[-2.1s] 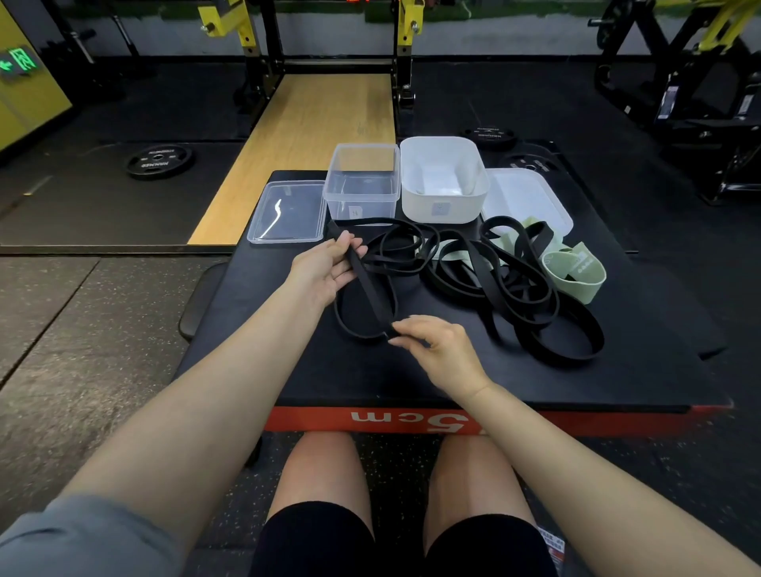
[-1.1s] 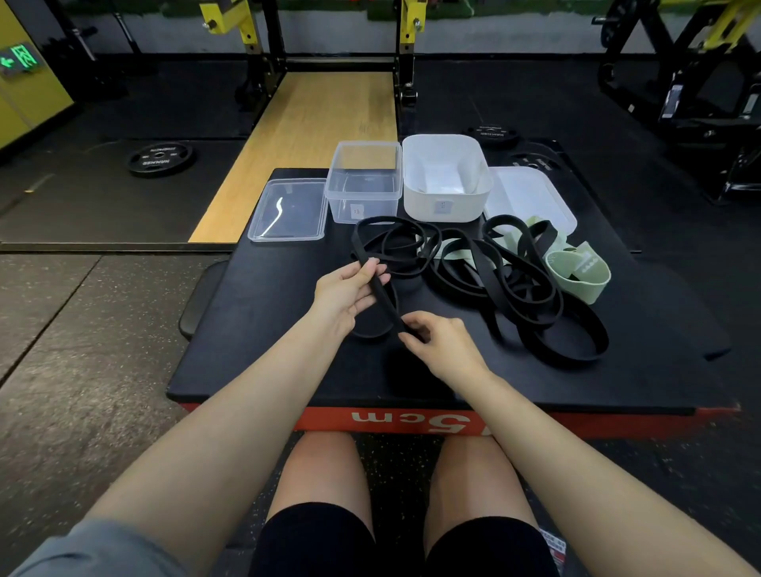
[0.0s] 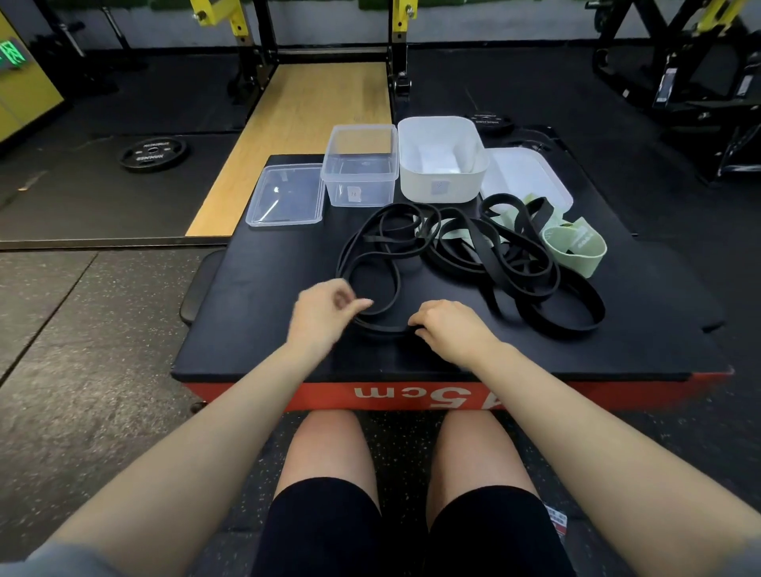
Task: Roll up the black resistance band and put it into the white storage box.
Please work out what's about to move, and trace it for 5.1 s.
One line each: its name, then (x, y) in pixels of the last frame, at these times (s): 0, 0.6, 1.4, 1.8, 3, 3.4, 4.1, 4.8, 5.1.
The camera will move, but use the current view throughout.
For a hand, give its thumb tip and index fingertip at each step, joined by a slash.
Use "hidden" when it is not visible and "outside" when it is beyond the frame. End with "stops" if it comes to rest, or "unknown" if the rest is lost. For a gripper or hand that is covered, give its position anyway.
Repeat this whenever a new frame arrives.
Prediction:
left hand: (368, 301)/(353, 307) (407, 334)/(408, 327) (426, 351)/(426, 336) (429, 343)/(427, 335) (425, 358)/(417, 332) (422, 342)/(417, 327) (439, 341)/(418, 322) (417, 341)/(418, 325) (420, 337)/(416, 324)
right hand: (417, 326)/(405, 318) (430, 340)/(430, 318) (434, 341)/(431, 337) (435, 339)/(432, 326) (425, 353)/(418, 337) (431, 336)/(422, 323) (421, 331)/(422, 316) (431, 342)/(420, 324) (431, 337)/(430, 318)

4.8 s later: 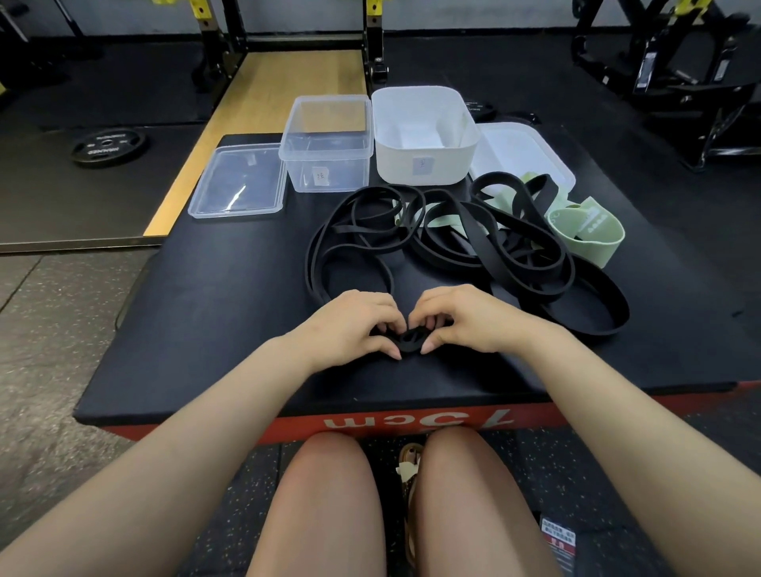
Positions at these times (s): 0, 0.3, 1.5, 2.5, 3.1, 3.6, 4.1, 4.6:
thin black resistance band: (361, 250) (361, 249) (367, 252) (366, 255) (366, 260) (357, 258) (340, 258) (342, 259)
left hand: (403, 352)/(403, 331) (407, 347)/(401, 330) (411, 359)/(411, 322) (420, 345)/(405, 323) (403, 341)/(393, 323) (357, 317)/(333, 324) (388, 354)/(380, 323) (419, 345)/(402, 330)
right hand: (420, 352)/(406, 330) (420, 346)/(418, 321) (422, 359)/(410, 317) (416, 359)/(410, 316) (415, 350)/(410, 318) (415, 347)/(408, 322) (417, 349)/(404, 323) (420, 347)/(411, 303)

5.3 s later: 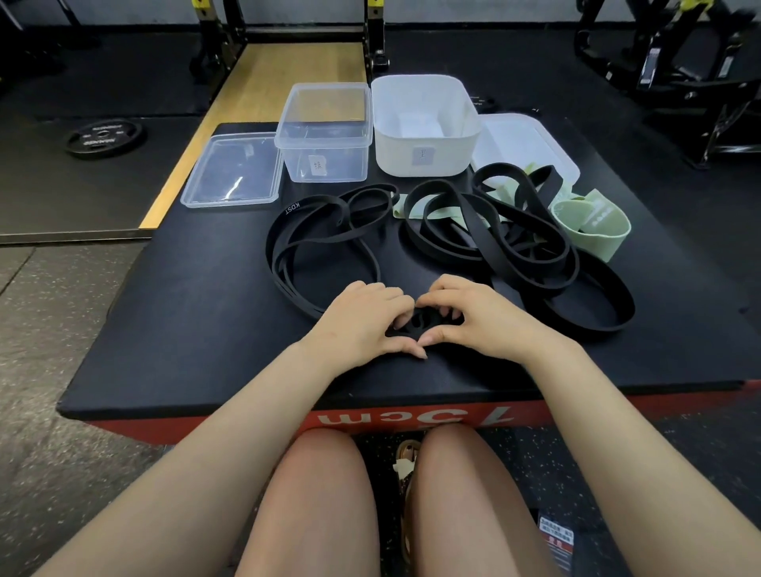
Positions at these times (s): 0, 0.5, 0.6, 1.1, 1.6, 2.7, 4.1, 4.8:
left hand: (428, 351)/(396, 323) (405, 342)/(391, 323) (406, 340)/(391, 323) (418, 348)/(391, 328) (377, 336)/(348, 321) (418, 352)/(391, 318) (380, 334)/(355, 322) (401, 348)/(405, 303)
right hand: (413, 341)/(407, 304) (412, 339)/(399, 304) (411, 339)/(408, 298) (410, 350)/(396, 296) (393, 344)/(394, 305) (408, 362)/(406, 304) (395, 348)/(396, 303) (404, 352)/(398, 309)

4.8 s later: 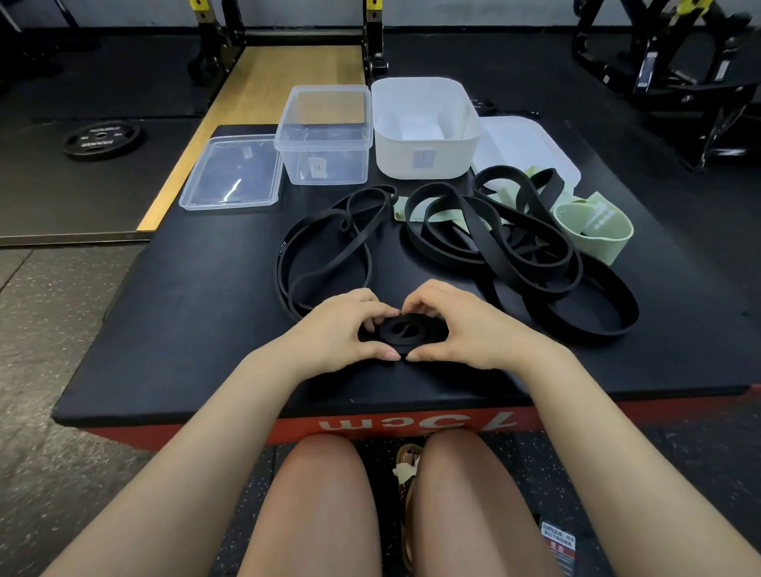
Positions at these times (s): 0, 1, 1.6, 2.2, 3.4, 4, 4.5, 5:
thin black resistance band: (347, 259) (346, 259) (351, 260) (356, 263) stops
left hand: (401, 354)/(406, 307) (412, 349)/(399, 307) (393, 352)/(392, 318) (426, 340)/(404, 312) (394, 349)/(411, 337) (386, 337)/(408, 311) (380, 342)/(396, 302) (382, 346)/(389, 311)
right hand: (404, 357)/(399, 314) (396, 359)/(389, 299) (417, 349)/(385, 308) (405, 372)/(415, 287) (406, 357)/(400, 291) (390, 356)/(410, 295) (389, 352)/(396, 299) (407, 357)/(382, 306)

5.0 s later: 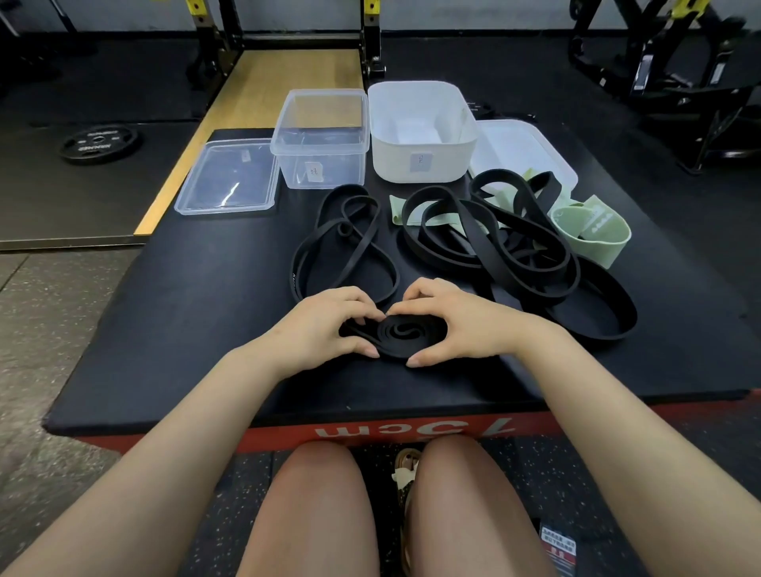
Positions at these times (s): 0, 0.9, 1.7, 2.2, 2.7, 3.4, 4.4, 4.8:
thin black resistance band: (354, 269) (338, 272) (335, 280) (331, 282) (320, 294) (304, 302) (313, 300) (312, 302)
left hand: (379, 352)/(386, 316) (372, 337)/(371, 322) (313, 345)/(338, 334) (268, 333)/(314, 318) (301, 345)/(313, 323) (357, 332)/(342, 306) (413, 351)/(385, 314) (419, 351)/(383, 320)
right hand: (405, 362)/(379, 311) (385, 351)/(395, 302) (384, 355)/(395, 308) (384, 354)/(395, 308) (384, 355)/(393, 309) (386, 355)/(388, 308) (413, 352)/(421, 297) (379, 326)/(420, 309)

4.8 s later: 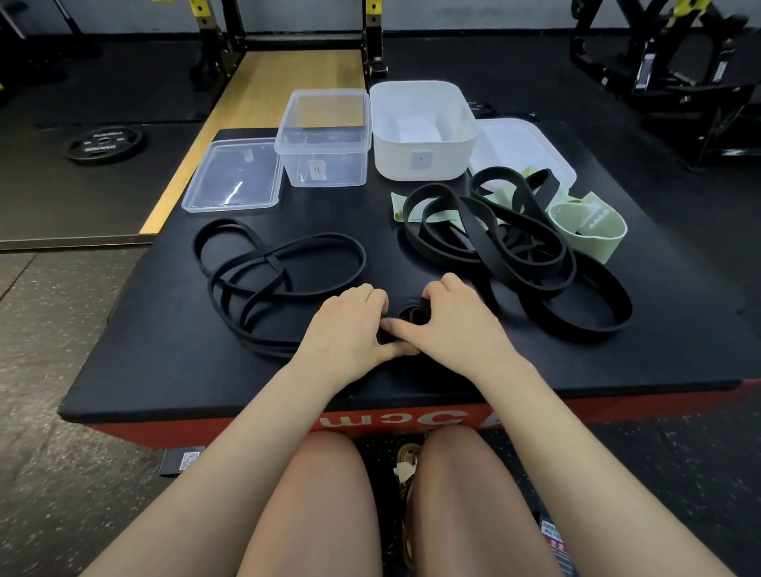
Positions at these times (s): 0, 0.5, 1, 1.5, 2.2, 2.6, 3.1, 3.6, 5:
left hand: (419, 341)/(385, 312) (402, 357)/(385, 314) (408, 349)/(396, 300) (440, 355)/(390, 313) (410, 355)/(382, 303) (408, 356)/(383, 303) (383, 341)/(385, 306) (376, 348)/(374, 338) (383, 324)/(377, 314)
right hand: (381, 317)/(420, 301) (385, 328)/(408, 290) (403, 365)/(414, 284) (387, 325)/(412, 294) (390, 335)/(383, 288) (383, 335)/(386, 288) (384, 356)/(384, 293) (388, 353)/(375, 294) (392, 351)/(400, 291)

